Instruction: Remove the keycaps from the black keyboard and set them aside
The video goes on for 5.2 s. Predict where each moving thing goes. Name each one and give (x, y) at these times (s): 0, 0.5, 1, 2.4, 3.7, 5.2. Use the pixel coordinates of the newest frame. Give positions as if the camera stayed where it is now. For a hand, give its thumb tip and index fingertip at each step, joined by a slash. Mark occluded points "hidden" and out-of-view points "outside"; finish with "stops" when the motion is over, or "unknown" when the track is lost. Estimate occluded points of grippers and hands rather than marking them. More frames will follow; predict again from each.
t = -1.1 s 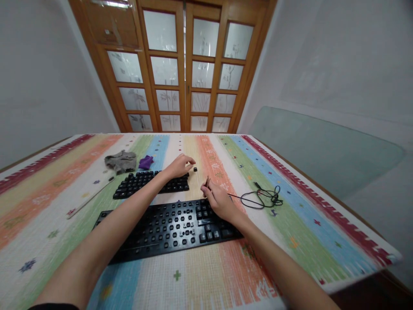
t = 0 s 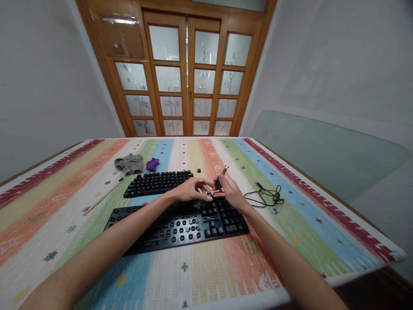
black keycap: (210, 195) (206, 176) (203, 169) stops
black keycap: hidden hidden hidden hidden (215, 191) (206, 169)
left hand: (212, 202)/(214, 190) (206, 179)/(209, 177) (202, 171)/(205, 169) (201, 173)/(203, 170) (212, 192)/(216, 184) (204, 171)/(205, 171)
right hand: (220, 175)/(214, 183) (222, 173)/(218, 182) (216, 180)/(214, 189) (215, 189)/(215, 193) (218, 175)/(215, 183) (220, 177)/(220, 183)

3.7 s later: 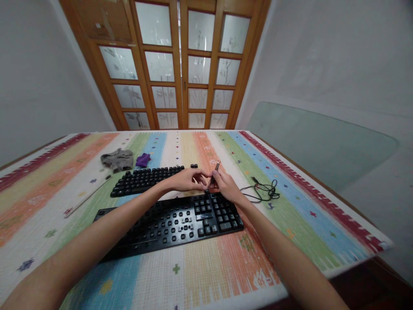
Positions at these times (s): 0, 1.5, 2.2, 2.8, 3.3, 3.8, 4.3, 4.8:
keycap puller: (216, 171) (219, 172) (218, 173) (217, 173) (217, 173) (218, 172) (208, 186) (201, 183)
black keycap: (208, 189) (200, 165) stops
left hand: (206, 190)/(210, 180) (199, 166)/(199, 166) (199, 167)/(199, 166) (199, 167)/(199, 166) (197, 168)/(198, 162) (186, 170)/(188, 164) (189, 203)/(193, 200) (187, 208)/(194, 201)
right hand: (212, 171)/(209, 179) (214, 173)/(214, 179) (213, 174)/(213, 181) (212, 175)/(212, 181) (213, 176)/(213, 181) (213, 176)/(210, 179) (201, 191)/(202, 197) (195, 189)/(197, 196)

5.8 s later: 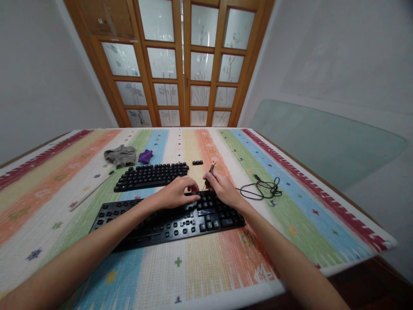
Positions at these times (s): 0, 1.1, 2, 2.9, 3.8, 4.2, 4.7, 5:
black keycap: (198, 194) (196, 166) stops
left hand: (200, 198)/(197, 196) (193, 168)/(193, 169) (193, 167)/(194, 167) (192, 167)/(193, 164) (192, 167)/(194, 166) (193, 167)/(193, 166) (193, 168)/(194, 166) (194, 168)/(197, 166)
right hand: (206, 173)/(204, 181) (210, 176)/(210, 183) (208, 182)/(208, 188) (203, 181)/(205, 190) (209, 173)/(207, 182) (209, 173)/(207, 182) (209, 173)/(207, 182) (212, 171)/(209, 179)

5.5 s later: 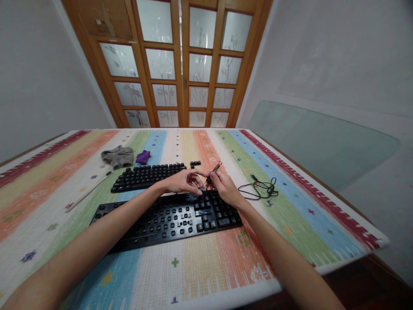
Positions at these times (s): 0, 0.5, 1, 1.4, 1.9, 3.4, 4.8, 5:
keycap puller: (214, 171) (214, 171) (216, 170) (216, 170) (216, 170) (215, 172) (215, 184) (211, 185)
black keycap: (202, 189) (200, 179) (198, 167) stops
left hand: (201, 196)/(208, 179) (199, 182)/(201, 177) (197, 168)/(200, 169) (197, 168)/(199, 168) (197, 167)/(198, 167) (191, 168)/(194, 168) (201, 194)/(199, 197) (200, 194)/(199, 197)
right hand: (211, 173)/(207, 181) (209, 172)/(208, 180) (210, 171)/(210, 180) (210, 172)/(210, 180) (210, 172)/(210, 180) (210, 176)/(210, 184) (209, 191)/(210, 194) (205, 193)/(206, 195)

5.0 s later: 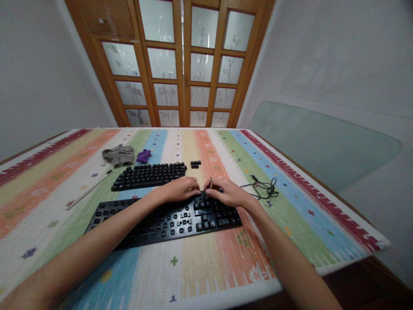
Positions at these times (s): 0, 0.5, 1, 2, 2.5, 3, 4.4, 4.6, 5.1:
keycap puller: (210, 184) (209, 174) (216, 169) (220, 168) (220, 168) (220, 168) (211, 183) (208, 185) (202, 183)
black keycap: hidden hidden (207, 193) (201, 166) stops
left hand: (200, 193)/(199, 196) (200, 194)/(199, 196) (206, 200)/(211, 184) (202, 170)/(203, 167) (202, 168)/(202, 167) (202, 167)/(202, 167) (189, 208)/(192, 204) stops
right hand: (205, 192)/(206, 195) (203, 177)/(205, 185) (213, 171)/(209, 179) (216, 168)/(212, 176) (216, 169)/(212, 177) (215, 170)/(212, 178) (202, 190)/(205, 198) (200, 194)/(203, 202) (195, 189)/(197, 196)

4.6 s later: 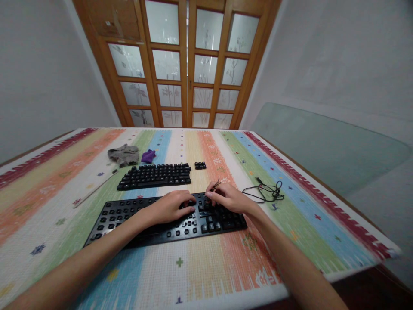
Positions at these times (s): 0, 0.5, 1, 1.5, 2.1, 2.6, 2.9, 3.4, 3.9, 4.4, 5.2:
keycap puller: (214, 187) (208, 184) (212, 179) (216, 180) (217, 182) (218, 179) (220, 178) (221, 178) (221, 178) (222, 183) (210, 181)
black keycap: hidden hidden (201, 201) (203, 202) (202, 197) (200, 178) (199, 171) stops
left hand: (195, 209)/(197, 206) (194, 209)/(197, 207) (200, 210)/(202, 200) (204, 210)/(205, 199) (202, 202)/(203, 194) (198, 182)/(200, 180) (198, 173)/(199, 175) (197, 171)/(197, 175) (196, 170)/(197, 172) (199, 183)/(199, 183) (197, 203)/(200, 200)
right hand: (206, 195)/(209, 203) (201, 191)/(202, 197) (207, 181)/(206, 190) (211, 182)/(208, 189) (214, 180)/(210, 185) (216, 176)/(212, 181) (218, 175)/(213, 181) (219, 175)/(213, 181) (218, 176)/(213, 182) (214, 189)/(215, 195) (205, 186)/(207, 194)

